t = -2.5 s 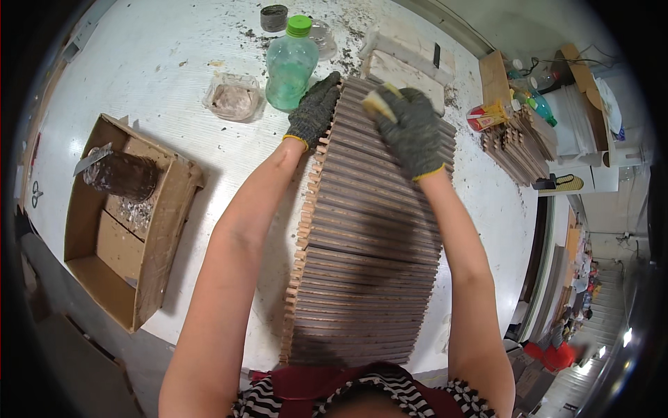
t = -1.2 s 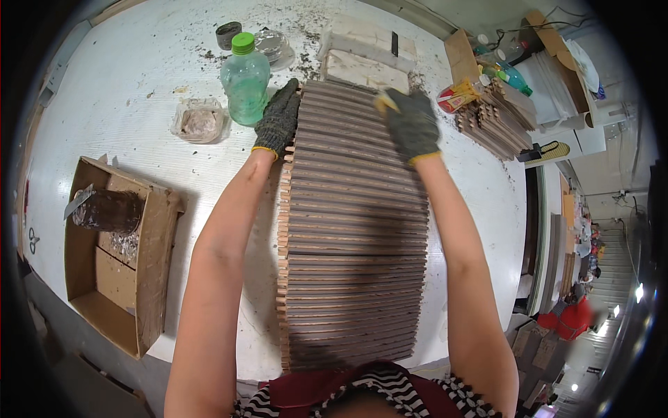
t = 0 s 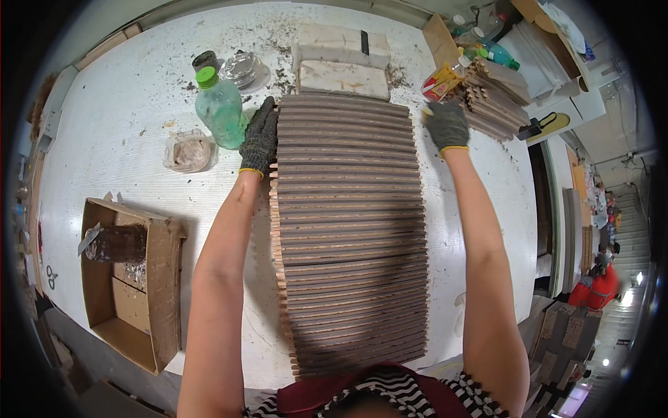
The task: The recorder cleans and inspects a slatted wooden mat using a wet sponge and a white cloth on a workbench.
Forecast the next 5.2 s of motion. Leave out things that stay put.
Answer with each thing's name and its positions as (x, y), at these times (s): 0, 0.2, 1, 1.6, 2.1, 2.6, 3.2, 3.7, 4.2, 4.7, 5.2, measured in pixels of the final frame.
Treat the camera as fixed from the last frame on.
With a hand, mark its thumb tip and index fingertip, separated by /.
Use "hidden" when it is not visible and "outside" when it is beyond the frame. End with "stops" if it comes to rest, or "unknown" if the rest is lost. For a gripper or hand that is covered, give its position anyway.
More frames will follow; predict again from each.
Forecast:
yellow sponge: (429, 111) (438, 122) (311, 101) (310, 123) (282, 219) (309, 241) (350, 250) (342, 237) (290, 298) (279, 329) (302, 349)
left hand: (274, 116)/(272, 100) (272, 117)/(269, 101) (276, 115)/(273, 99) (271, 118)/(268, 101) (269, 115)/(267, 101) (266, 115)/(265, 101) (259, 114)/(258, 98) (260, 132)/(256, 111) (234, 219)/(224, 194) (244, 224)/(238, 209) (231, 218)/(220, 196)
right hand: (427, 112)/(429, 105) (436, 117)/(442, 107) (308, 90)/(321, 76) (312, 133)/(307, 116) (310, 203)/(297, 189) (330, 230)/(317, 209) (365, 247)/(355, 229) (354, 245)/(336, 227) (299, 287)/(285, 281) (297, 324)/(275, 315) (316, 292)/(301, 276)

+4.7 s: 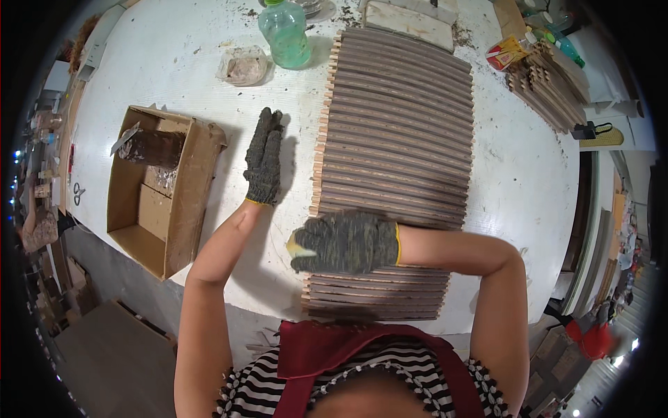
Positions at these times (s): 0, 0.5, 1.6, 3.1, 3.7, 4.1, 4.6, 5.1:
yellow sponge: (300, 250) (317, 276) (368, 193) (472, 171) (315, 171) (488, 157) (502, 171) (432, 254)
left hand: (287, 142)/(284, 123) (275, 134)/(268, 112) (316, 148)/(321, 121) (307, 151)/(301, 125) (302, 156)/(295, 134) (312, 154)/(304, 126) (374, 164)/(381, 129) (369, 167)/(376, 132)
right hand: (318, 248)/(299, 234) (346, 218)/(335, 197) (369, 213)/(364, 190) (471, 171)/(485, 154) (309, 189)/(307, 157) (471, 163)/(480, 148) (483, 182)/(484, 168) (436, 265)/(427, 253)

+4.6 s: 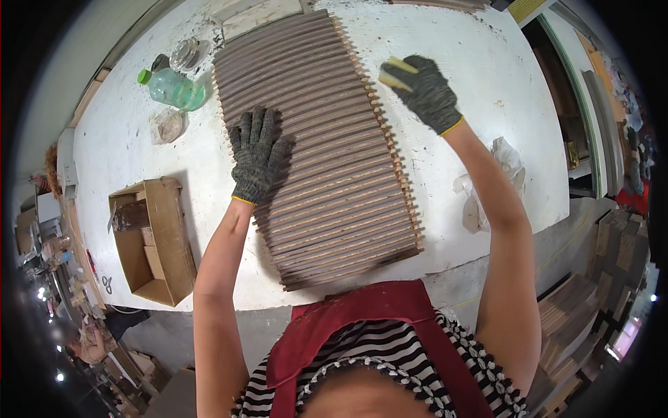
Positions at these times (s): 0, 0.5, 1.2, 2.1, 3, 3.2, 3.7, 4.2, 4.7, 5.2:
yellow sponge: (397, 74) (369, 189) (298, 167) (295, 31) (321, 15) (261, 29) (352, 7) (358, 15) (338, 13) (328, 14)
left hand: (285, 141)/(271, 111) (279, 146)/(268, 116) (256, 129)/(249, 103) (243, 108)/(239, 87) (214, 79)/(199, 68) (231, 75)/(224, 57) stops
right hand: (386, 96)/(373, 84) (383, 199)/(360, 191) (307, 155)/(291, 146) (293, 36)/(287, 31) (320, 13)/outside (260, 35)/(260, 18) (347, 6)/outside (354, 16)/(361, 0) (336, 15)/outside (328, 14)/outside

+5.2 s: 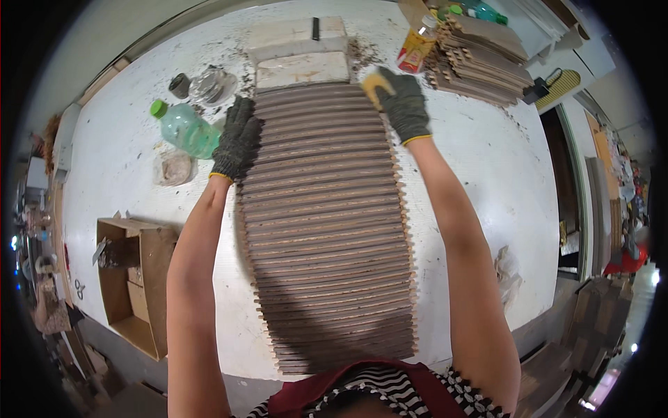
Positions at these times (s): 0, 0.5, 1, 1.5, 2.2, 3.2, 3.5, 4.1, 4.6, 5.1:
yellow sponge: (376, 89) (267, 162) (237, 188) (253, 290) (251, 267) (305, 338) (369, 232) (373, 280) (427, 257) (372, 325)
left hand: (256, 127)/(251, 103) (223, 196)/(214, 176) (229, 198)/(219, 177) (241, 201)/(229, 184) (239, 195)/(226, 178) (259, 354)/(241, 328) (319, 361)/(270, 334) (314, 355)/(276, 332) (312, 353)/(270, 325) (309, 353)/(270, 327)
right hand: (376, 89)/(381, 69) (279, 169)/(258, 170) (254, 170)/(234, 169) (267, 289)/(247, 270) (260, 287)/(243, 270) (316, 345)/(299, 339) (375, 243)/(361, 231) (377, 288)/(363, 281) (421, 264)/(420, 245) (371, 331)/(357, 327)

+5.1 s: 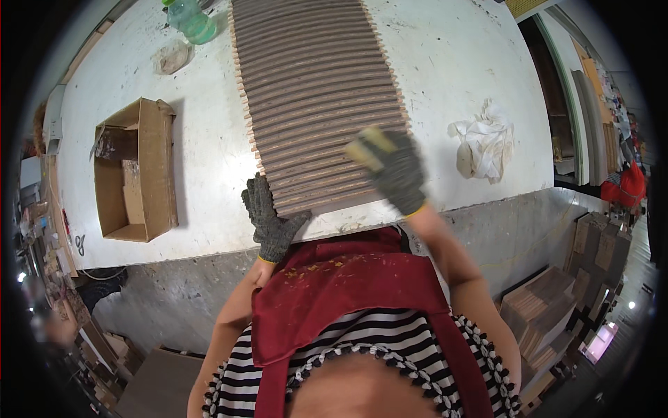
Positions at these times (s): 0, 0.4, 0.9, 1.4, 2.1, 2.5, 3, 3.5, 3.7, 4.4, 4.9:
yellow sponge: (368, 149) (316, 178) (417, 164) (278, 215) (459, 166) (310, 154) (279, 184) (262, 117) (255, 72) outside outside
left hand: (308, 212)/(265, 177) (308, 209)/(268, 175) (305, 207)/(265, 173) (277, 200)/(259, 176) (292, 208)/(261, 172) (296, 216)/(258, 176) (306, 216)/(268, 181) (308, 221)/(270, 184) (310, 220)/(268, 181) (308, 216)/(268, 180) (304, 215)/(270, 184)
right hand: (369, 160)/(353, 149) (315, 193)/(315, 169) (411, 174)/(413, 154) (278, 238)/(265, 223) (450, 170)/(462, 155) (311, 174)/(308, 155) (292, 187)/(279, 177) (269, 134)/(263, 125) (258, 77)/(253, 82) outside outside

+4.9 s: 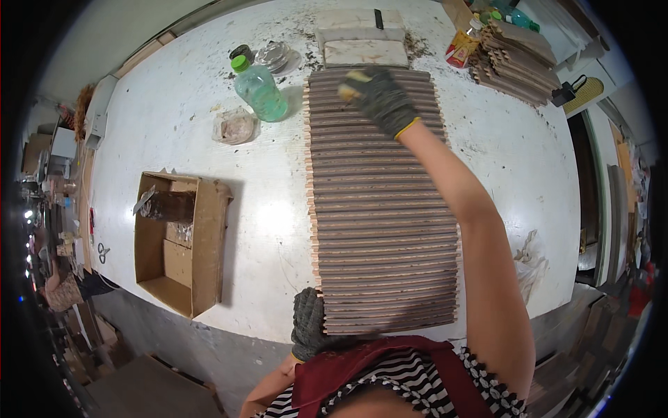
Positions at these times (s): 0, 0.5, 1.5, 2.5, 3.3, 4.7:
yellow sponge: (352, 86) (319, 189) (447, 133) (349, 265) (231, 127) (228, 144)
crumpled white cloth: (527, 263) (527, 263) (527, 263) (527, 263) (527, 263) (486, 301)
left hand: (345, 325)/(321, 297) (346, 327)/(320, 297) (351, 329)/(322, 292) (336, 322)/(295, 281) (227, 137)/(215, 110) (345, 333)/(309, 287)
right hand: (351, 94)/(352, 90) (333, 188)/(315, 178) (444, 140)/(448, 120) (367, 263)/(353, 249) (397, 293)/(395, 271) (509, 308)/(508, 284)

